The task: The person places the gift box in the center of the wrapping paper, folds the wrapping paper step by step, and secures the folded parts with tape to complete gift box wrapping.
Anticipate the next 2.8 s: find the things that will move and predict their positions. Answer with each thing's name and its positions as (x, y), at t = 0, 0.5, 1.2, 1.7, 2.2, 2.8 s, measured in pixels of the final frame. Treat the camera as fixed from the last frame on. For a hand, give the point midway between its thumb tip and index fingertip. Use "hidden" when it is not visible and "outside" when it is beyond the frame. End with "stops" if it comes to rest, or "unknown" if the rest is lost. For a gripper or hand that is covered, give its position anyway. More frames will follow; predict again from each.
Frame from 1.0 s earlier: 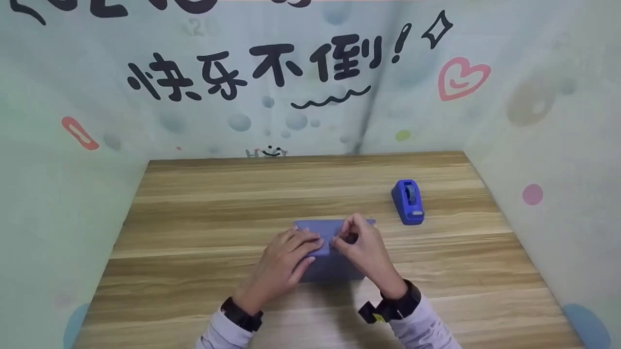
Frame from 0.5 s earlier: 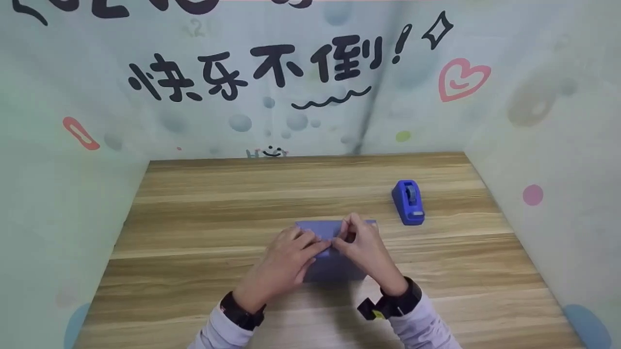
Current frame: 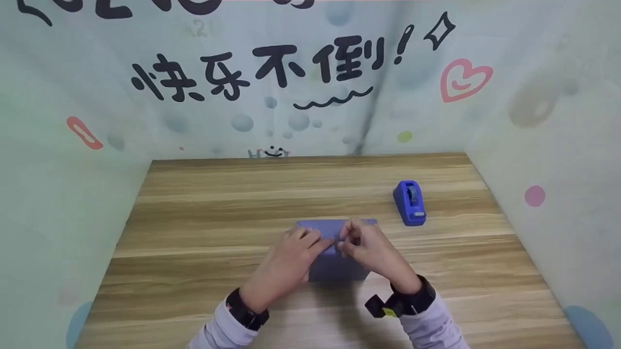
gift box wrapped in blue-purple paper: (335, 250) (335, 250) (332, 251) (344, 240) (335, 258) (325, 232)
left hand: (316, 242) (323, 242) (313, 248) (293, 243) (306, 249) (296, 220)
right hand: (339, 235) (336, 245) (331, 245) (364, 215) (361, 253) (350, 223)

